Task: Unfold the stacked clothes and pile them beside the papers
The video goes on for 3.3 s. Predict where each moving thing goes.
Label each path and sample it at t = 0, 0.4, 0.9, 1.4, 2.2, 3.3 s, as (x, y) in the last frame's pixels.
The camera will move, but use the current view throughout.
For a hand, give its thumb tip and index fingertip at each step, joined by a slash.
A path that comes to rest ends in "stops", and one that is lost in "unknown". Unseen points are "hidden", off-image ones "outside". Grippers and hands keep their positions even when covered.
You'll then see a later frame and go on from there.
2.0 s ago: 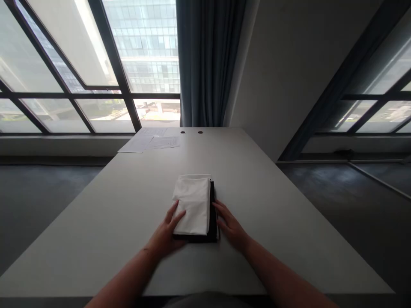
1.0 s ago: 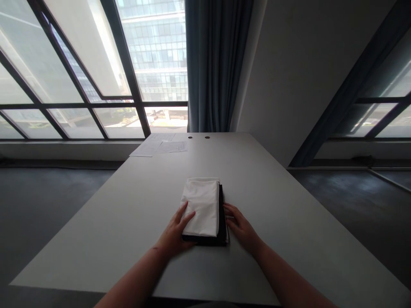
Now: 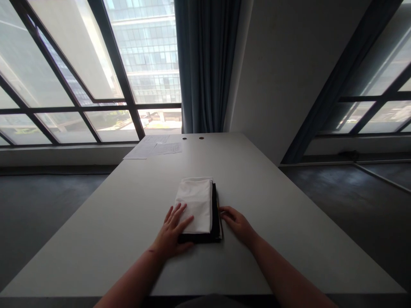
white shirt: (195, 204) (194, 201) (192, 200) (192, 202) (190, 205) (177, 207)
left hand: (191, 241)/(193, 217) (199, 227)/(204, 210) (181, 216)/(186, 207) unknown
right hand: (222, 216)/(218, 210) (223, 216)/(218, 212) (223, 216)/(219, 214) (223, 216)/(219, 214) (207, 240)/(198, 225) (207, 235)/(201, 224)

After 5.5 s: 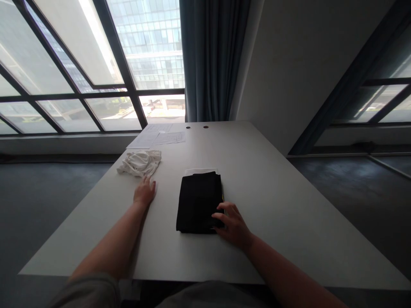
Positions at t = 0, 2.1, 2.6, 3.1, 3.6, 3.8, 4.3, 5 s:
plain black garment: (199, 202) (129, 177) (136, 177) stops
black shirt with yellow and white print: hidden (201, 200) (201, 200) (203, 196) (191, 198) (196, 196) (193, 199) (189, 201)
left hand: (156, 182)/(154, 178) (127, 143)/(127, 136) (168, 177)/(169, 169) (196, 219)/(199, 206) (160, 196)/(157, 194) (178, 206)/(180, 198) (180, 200)/(182, 195) (186, 205)/(183, 203)
right hand: (214, 224)/(213, 217) (207, 217)/(205, 219) (205, 221)/(205, 218) (212, 213)/(211, 213) (209, 214)/(208, 209) (205, 217)/(204, 208) (227, 198)/(229, 200) (222, 197)/(224, 200)

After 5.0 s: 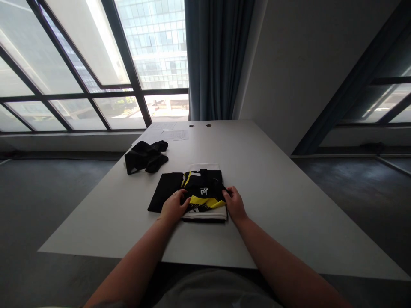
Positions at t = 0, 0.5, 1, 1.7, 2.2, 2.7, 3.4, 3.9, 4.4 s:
black shirt with yellow and white print: (191, 192) (197, 186) (176, 174) (142, 154) stops
white shirt: (205, 214) (205, 214) (205, 214) (205, 214) (204, 187) (194, 187) (198, 185) (196, 191) (197, 189)
left hand: (189, 195)/(186, 194) (184, 181)/(179, 187) unknown
right hand: (223, 189)/(225, 192) (227, 189)/(227, 194) (222, 192)/(222, 196) (213, 203)/(214, 204) (215, 206)/(216, 201) (212, 204)/(211, 196) (238, 186)/(236, 190) (214, 199)/(216, 187) (223, 191)/(224, 189)

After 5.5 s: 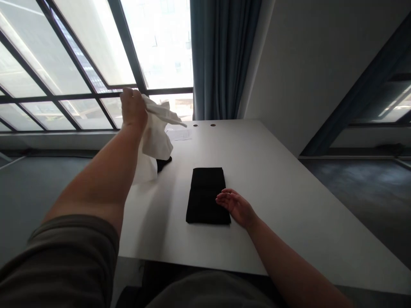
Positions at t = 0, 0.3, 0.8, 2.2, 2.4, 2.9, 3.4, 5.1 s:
white shirt: (154, 135) (147, 156) (148, 162) stops
black shirt with pink print: (208, 195) (208, 195) (208, 195) (202, 188) (204, 189) (210, 189) (211, 190) (152, 122)
left hand: (141, 107)/(139, 102) (162, 168)/(160, 163) (196, 202)/(197, 190) (197, 204)/(199, 199) (185, 193)/(184, 196) (192, 198)/(196, 187) (199, 208)/(200, 204) (135, 82)/(128, 86)
right hand: (230, 194)/(223, 192) (227, 195)/(221, 194) (219, 212)/(213, 198) (209, 215)/(210, 212) (232, 193)/(238, 199) (221, 203)/(217, 192) (223, 204)/(221, 203) (219, 207)/(214, 199)

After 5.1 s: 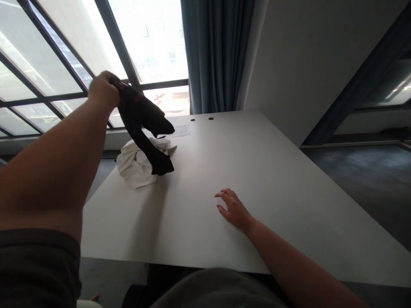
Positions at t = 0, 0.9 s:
black shirt with pink print: (145, 120) (145, 151)
left hand: (120, 77)/(114, 82) (135, 156)/(130, 146)

